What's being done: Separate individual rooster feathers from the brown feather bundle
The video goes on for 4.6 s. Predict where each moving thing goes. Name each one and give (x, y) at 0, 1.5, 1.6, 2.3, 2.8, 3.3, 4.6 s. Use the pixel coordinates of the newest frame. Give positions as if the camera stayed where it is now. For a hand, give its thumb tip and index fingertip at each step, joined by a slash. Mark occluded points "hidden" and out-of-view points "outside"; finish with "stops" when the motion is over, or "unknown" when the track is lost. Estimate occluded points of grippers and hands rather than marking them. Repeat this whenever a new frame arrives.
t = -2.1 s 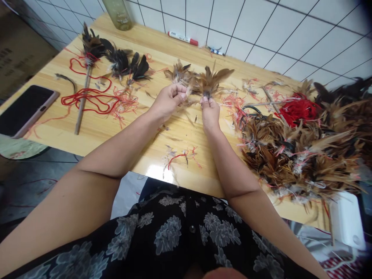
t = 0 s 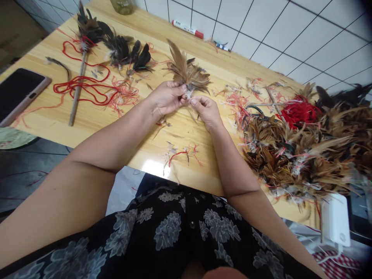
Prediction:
brown feather bundle: (189, 77) (191, 78) (191, 78) (195, 82) (195, 83) (193, 81) (224, 78)
left hand: (192, 88)/(181, 90) (198, 94)/(190, 94) (199, 94)/(190, 95) (199, 101)/(192, 98) (201, 102)/(189, 99) (198, 98)/(189, 94) (176, 89)/(173, 87)
right hand: (182, 94)/(189, 103) (193, 99)/(190, 90) (193, 101)/(189, 92) (194, 97)/(194, 102) (191, 91)/(194, 103) (185, 93)/(190, 96) (203, 81)/(212, 97)

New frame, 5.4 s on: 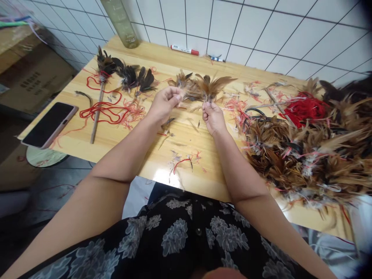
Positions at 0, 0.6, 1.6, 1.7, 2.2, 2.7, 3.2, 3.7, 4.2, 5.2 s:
brown feather bundle: (209, 88) (198, 92) (198, 90) (193, 91) (187, 92) (184, 91) (203, 99) (200, 131) (196, 142) (226, 122)
left hand: (187, 91)/(178, 95) (197, 100)/(184, 102) (198, 104)/(188, 109) (196, 106)/(184, 109) (195, 107)/(183, 108) (195, 107)/(179, 107) (215, 119)/(204, 115) (223, 92)/(222, 88) (239, 92)/(244, 84) (198, 121)/(204, 122)
right hand: (202, 101)/(204, 108) (188, 100)/(194, 113) (188, 104)/(191, 114) (186, 106)/(188, 116) (183, 108)/(182, 116) (183, 109)/(181, 111) (204, 115)/(203, 122) (212, 139)/(216, 145) (201, 149)/(211, 153) (222, 131)/(223, 137)

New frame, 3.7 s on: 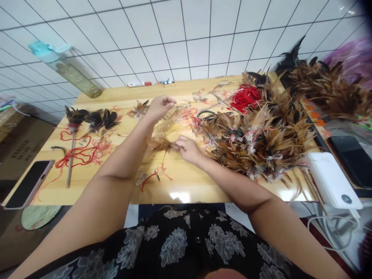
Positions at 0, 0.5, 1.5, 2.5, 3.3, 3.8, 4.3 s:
brown feather bundle: (161, 144) (160, 154) (183, 128) (183, 118) (201, 103) stops
left hand: (175, 105)/(174, 103) (195, 99)/(198, 92) (164, 135)/(169, 134) (136, 132)/(142, 133) (173, 112)/(178, 108) (175, 111)/(181, 107) (186, 117)/(187, 113)
right hand: (177, 147)/(179, 151) (169, 159)/(176, 160) (181, 137)/(187, 142) (177, 132)/(193, 132) (193, 115)/(200, 120) (195, 115)/(204, 120) (196, 116)/(200, 122)

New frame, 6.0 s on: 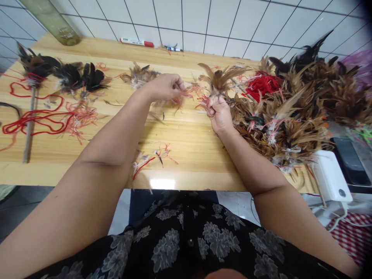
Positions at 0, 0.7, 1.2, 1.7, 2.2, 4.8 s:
brown feather bundle: (217, 81) (216, 82) (216, 83) (213, 84) (208, 87) hidden
tangle of red thread scraps: (191, 93) (185, 94) (183, 97) (187, 104) (196, 116) (196, 116)
thin pale red thread: hidden hidden hidden (197, 86) (188, 74) (193, 98)
right hand: (204, 92)/(212, 103) (203, 90)/(211, 102) (203, 92)/(211, 102) (200, 96)/(210, 103) (197, 95)/(207, 104) unknown

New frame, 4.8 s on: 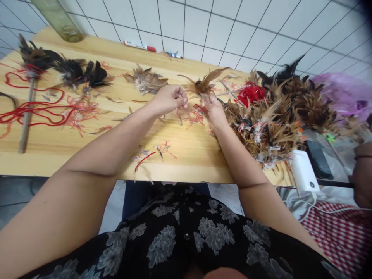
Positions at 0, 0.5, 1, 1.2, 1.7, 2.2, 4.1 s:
brown feather bundle: hidden (175, 87) (179, 79) (182, 82) (162, 111) (173, 73) (175, 71)
thin pale red thread: (192, 100) (181, 101) (180, 96) (181, 96) (167, 92) (177, 91) (170, 91)
left hand: (187, 104)/(184, 99) (185, 98)/(178, 93) (177, 106)/(173, 101) (172, 109)/(172, 105) (160, 83)/(165, 86) (170, 99)/(172, 103) (168, 93)/(168, 95)

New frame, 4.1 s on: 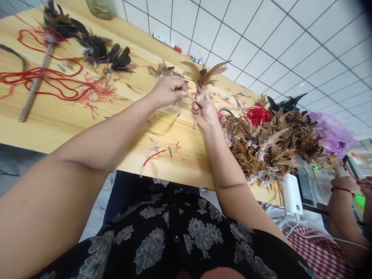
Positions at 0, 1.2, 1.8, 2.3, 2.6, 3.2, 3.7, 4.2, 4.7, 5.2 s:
brown feather bundle: (202, 79) (194, 81) (192, 82) (192, 84) (189, 84) (197, 87) (193, 82) (193, 87) stops
left hand: (187, 96)/(186, 97) (186, 99)/(189, 96) (183, 98)/(192, 97) (181, 102)/(189, 102) (183, 104)/(185, 104) (189, 98)/(187, 96) (185, 101)/(187, 96) (187, 101)/(187, 101) (188, 105)/(188, 103) (189, 101)/(190, 99)
right hand: (190, 93)/(197, 97) (186, 96)/(190, 101) (187, 97)/(190, 103) (188, 94)/(191, 105) (182, 91)/(190, 108) (184, 95)/(188, 102) (184, 94)/(186, 104) (186, 101)/(189, 104) (186, 101)/(188, 105) (186, 100)/(186, 107)

